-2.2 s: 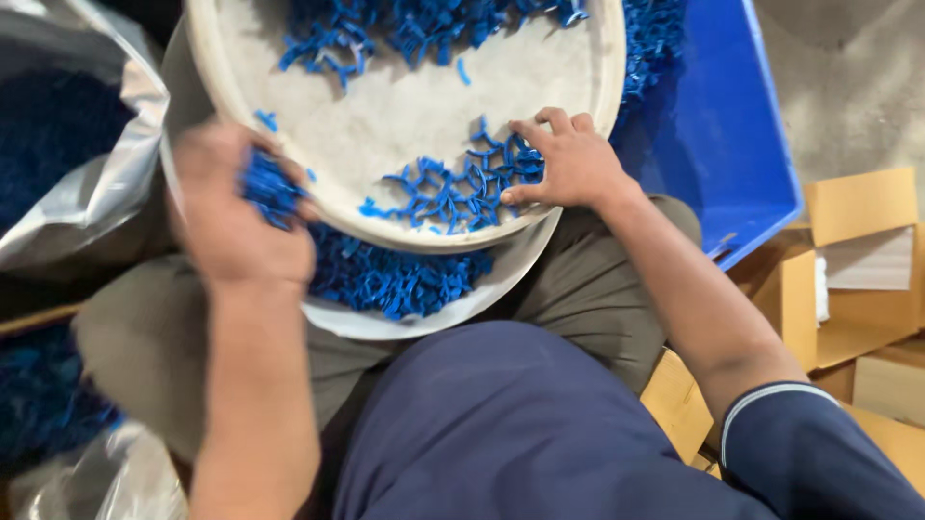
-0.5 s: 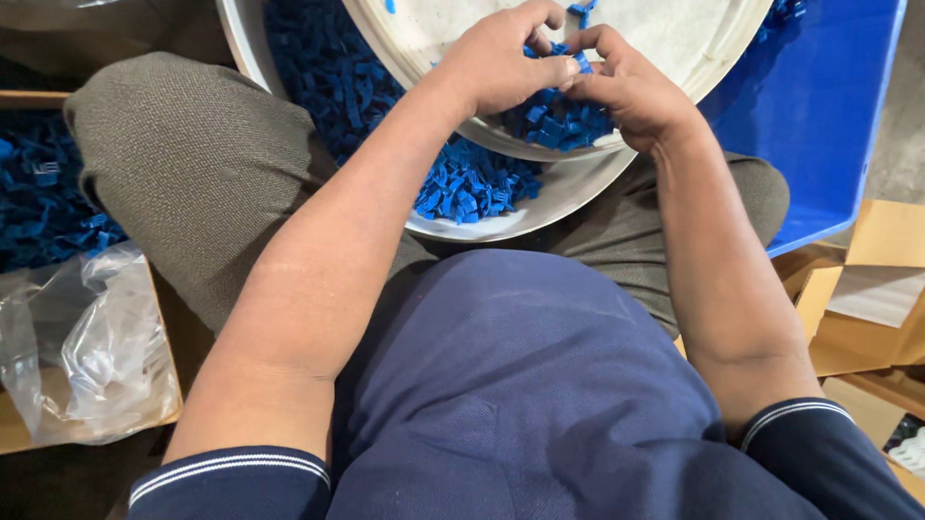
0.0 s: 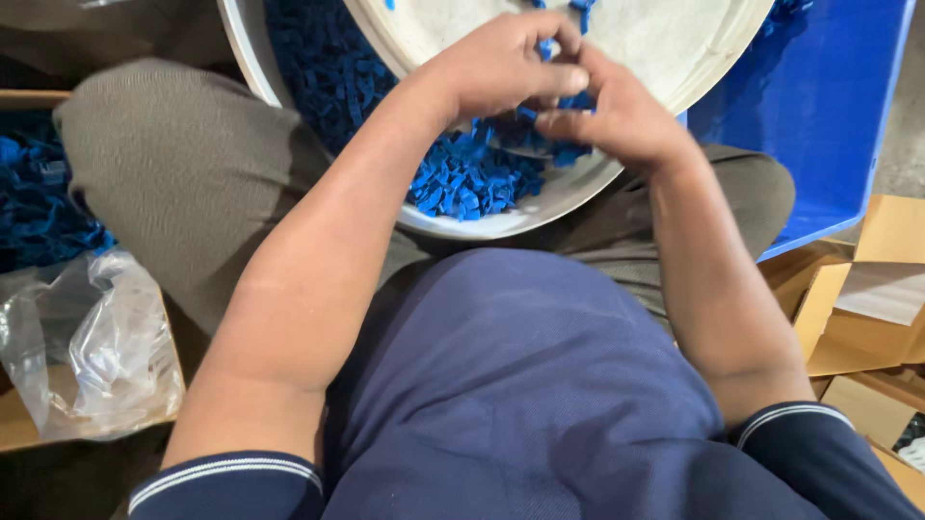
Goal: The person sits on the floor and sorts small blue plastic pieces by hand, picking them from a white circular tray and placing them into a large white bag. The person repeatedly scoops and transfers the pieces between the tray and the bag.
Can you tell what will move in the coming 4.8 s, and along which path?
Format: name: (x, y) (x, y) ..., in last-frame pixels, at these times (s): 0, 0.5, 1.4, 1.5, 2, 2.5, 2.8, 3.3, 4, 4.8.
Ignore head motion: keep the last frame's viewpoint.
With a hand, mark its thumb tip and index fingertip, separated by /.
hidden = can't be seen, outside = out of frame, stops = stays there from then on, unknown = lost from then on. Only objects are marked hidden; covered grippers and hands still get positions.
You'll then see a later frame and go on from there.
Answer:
cluster of blue plastic pieces: (546, 116) (534, 82) hidden hidden hidden hidden hidden hidden hidden hidden
handful of blue plastic pieces: hidden hidden hidden hidden hidden hidden hidden (544, 13) (589, 1) outside
left hand: (578, 82)/(575, 67) outside (510, 50)/(485, 19) (560, 35)/(531, 9) outside outside outside (538, 28)/outside (553, 7)/outside (627, 8)/outside
right hand: (543, 132)/(538, 66) (582, 16)/outside (510, 94)/(506, 64) (534, 86)/(529, 57) (584, 57)/(580, 36) (597, 23)/outside (607, 36)/outside (620, 19)/outside (624, 38)/outside (605, 20)/(607, 9)

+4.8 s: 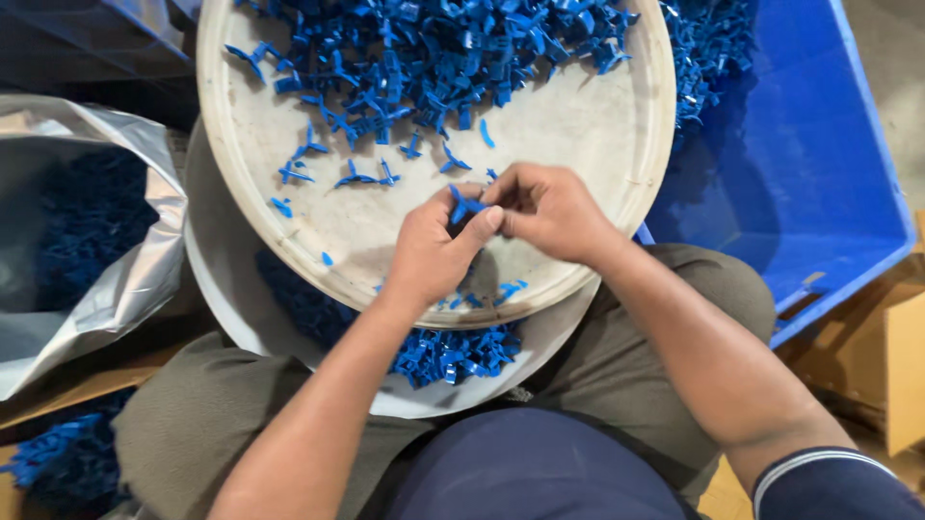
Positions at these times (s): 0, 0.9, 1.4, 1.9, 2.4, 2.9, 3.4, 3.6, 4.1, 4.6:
handful of blue plastic pieces: (464, 207) (460, 205) (435, 211) (445, 213) (436, 206) (384, 222) (384, 238) (391, 238) (399, 245) (400, 245)
left hand: (495, 214)/(479, 192) (463, 228)/(443, 189) (459, 209)/(457, 208) (468, 210)/(460, 201) (378, 172)/(437, 176) (380, 189)/(388, 186) (384, 193)/(384, 201) (389, 195)/(388, 205) (392, 191)/(401, 203) (375, 185)/(396, 192)
right hand: (492, 214)/(493, 201) (488, 191)/(494, 184) (479, 185)/(480, 193) (500, 158)/(505, 182) (472, 176)/(444, 174) (513, 198)/(509, 186) (484, 250)/(485, 227) (493, 242)/(497, 223) (493, 227)/(499, 209) (465, 239)/(466, 206)

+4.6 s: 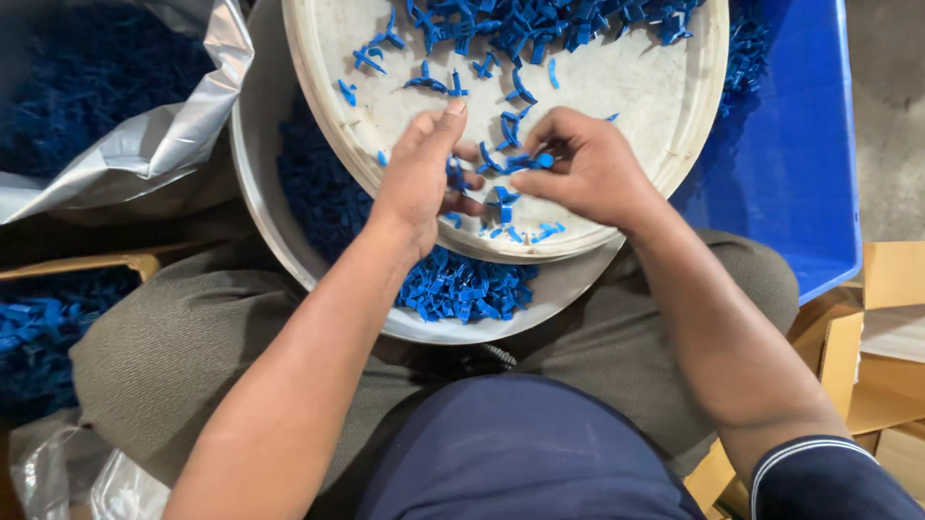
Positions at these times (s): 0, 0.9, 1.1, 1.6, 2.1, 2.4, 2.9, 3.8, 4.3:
handful of blue plastic pieces: (457, 176) (428, 153) (397, 131) (388, 100) (386, 93) (385, 88) (426, 111) (440, 133) (436, 118)
left hand: (454, 106)/(465, 122) (426, 99)/(432, 110) (396, 77)/(398, 79) (378, 51)/(381, 54) (456, 86)/(464, 111) (378, 44)/(383, 36) (464, 95)/(452, 110) (427, 67)/(443, 97) (427, 55)/(437, 76)
right hand: (518, 186)/(526, 155) (543, 91)/(543, 68) (491, 114)/(490, 84) (469, 119)/(474, 116) (490, 133)/(498, 134) (473, 91)/(456, 65) (482, 134)/(486, 122) (493, 118)/(494, 103) (495, 151)/(501, 120)

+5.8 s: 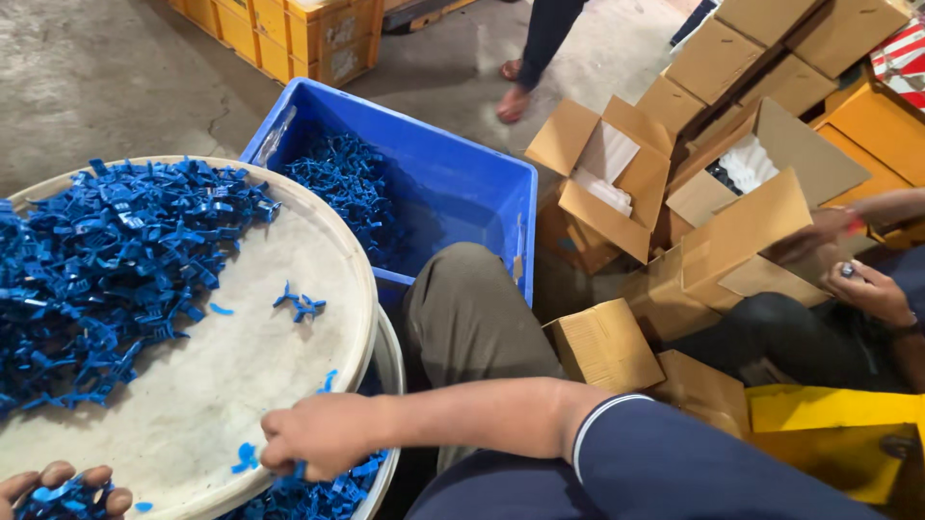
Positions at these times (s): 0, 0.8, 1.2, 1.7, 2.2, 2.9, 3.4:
handful of blue plastic pieces: (65, 501) (68, 488) (97, 439) hidden hidden hidden hidden
small bunch of blue plastic clips: (301, 303) (304, 322) (290, 375) (289, 416) (274, 493) hidden hidden
left hand: (39, 457)/(68, 461) outside/(33, 461) (16, 422)/(68, 410) (88, 367)/(113, 366) (93, 314)/(119, 315) outside (108, 471)/outside
right hand: (308, 474)/(289, 474) (319, 314)/(315, 297) (294, 388)/(294, 359) (292, 421)/(275, 419) (281, 477)/(262, 473) (345, 411)/(343, 389) (332, 432)/(320, 405)

